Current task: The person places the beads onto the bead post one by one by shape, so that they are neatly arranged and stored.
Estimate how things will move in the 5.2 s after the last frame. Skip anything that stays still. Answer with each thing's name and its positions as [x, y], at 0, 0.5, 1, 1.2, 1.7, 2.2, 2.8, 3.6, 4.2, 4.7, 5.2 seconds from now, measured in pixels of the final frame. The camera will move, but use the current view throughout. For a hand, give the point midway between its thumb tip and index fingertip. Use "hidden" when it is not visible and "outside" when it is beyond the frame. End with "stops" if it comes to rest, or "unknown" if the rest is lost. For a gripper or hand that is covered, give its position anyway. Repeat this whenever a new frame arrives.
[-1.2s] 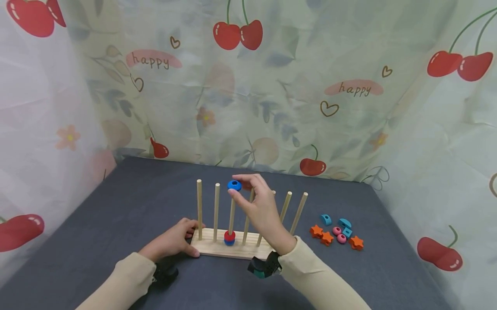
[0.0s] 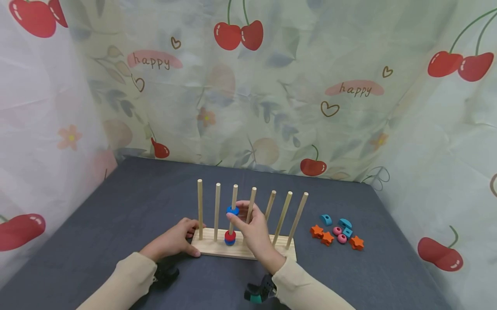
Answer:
dark blue bead: [233, 211] [231, 224] [231, 228] stops
right hand: [232, 207] [231, 220] [230, 225] [230, 226] [230, 227] [230, 228] [233, 215] [246, 185] [270, 186] [315, 199] [326, 216]

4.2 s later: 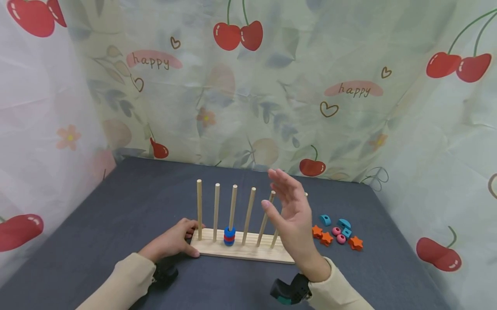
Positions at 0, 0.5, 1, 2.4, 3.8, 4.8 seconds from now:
orange star bead: [326, 238] [326, 238] [326, 238] [326, 238] [327, 223] [322, 203]
right hand: [270, 186] [315, 199] [325, 216] [320, 233] [321, 216] [314, 199]

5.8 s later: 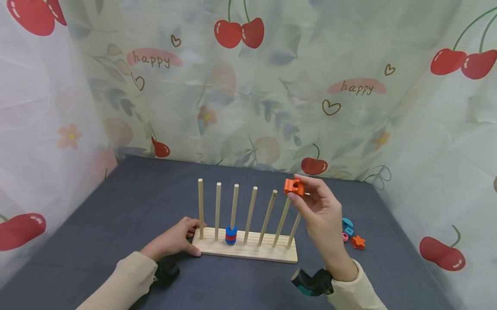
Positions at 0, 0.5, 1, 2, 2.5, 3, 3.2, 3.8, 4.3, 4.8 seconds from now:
orange star bead: [294, 187] [269, 182] [259, 184] [254, 192] [250, 211] [248, 228] [247, 232] [246, 236] stops
right hand: [292, 185] [270, 182] [259, 183] [254, 191] [250, 208] [247, 224] [246, 228] [246, 232] stops

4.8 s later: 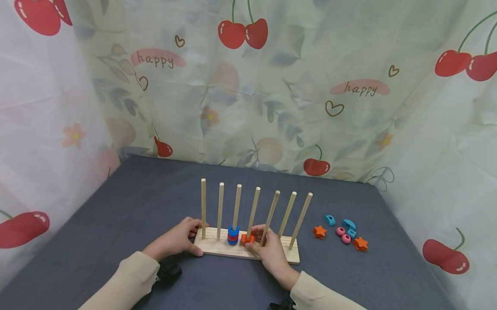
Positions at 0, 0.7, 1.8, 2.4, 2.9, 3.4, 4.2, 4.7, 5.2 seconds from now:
orange star bead: [320, 232] [320, 232] [320, 232] [320, 232] [320, 232] [320, 232] [320, 231] [320, 227] [321, 218]
right hand: [248, 234] [252, 226] [290, 185] [319, 196] [314, 208] [315, 218] [315, 226] [314, 222] [315, 211]

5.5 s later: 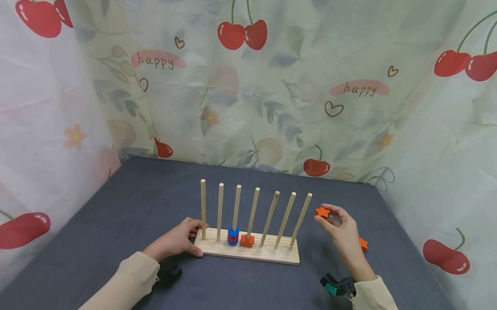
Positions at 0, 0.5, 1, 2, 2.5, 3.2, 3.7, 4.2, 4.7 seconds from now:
orange star bead: [322, 213] [325, 204] [324, 199] [287, 188] [274, 188] [262, 186] [259, 185] [257, 190] [255, 205]
right hand: [316, 208] [317, 199] [313, 196] [285, 187] [272, 188] [261, 185] [258, 184] [258, 189] [254, 202]

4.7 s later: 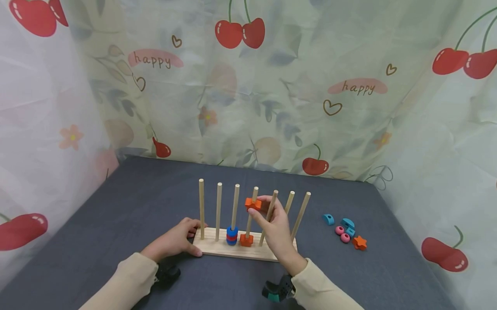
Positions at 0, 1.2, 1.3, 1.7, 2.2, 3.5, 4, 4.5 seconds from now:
orange star bead: [253, 204] [248, 233] stops
right hand: [253, 202] [248, 229] [248, 229] [248, 229] [252, 218] [309, 184] [350, 196] [361, 214]

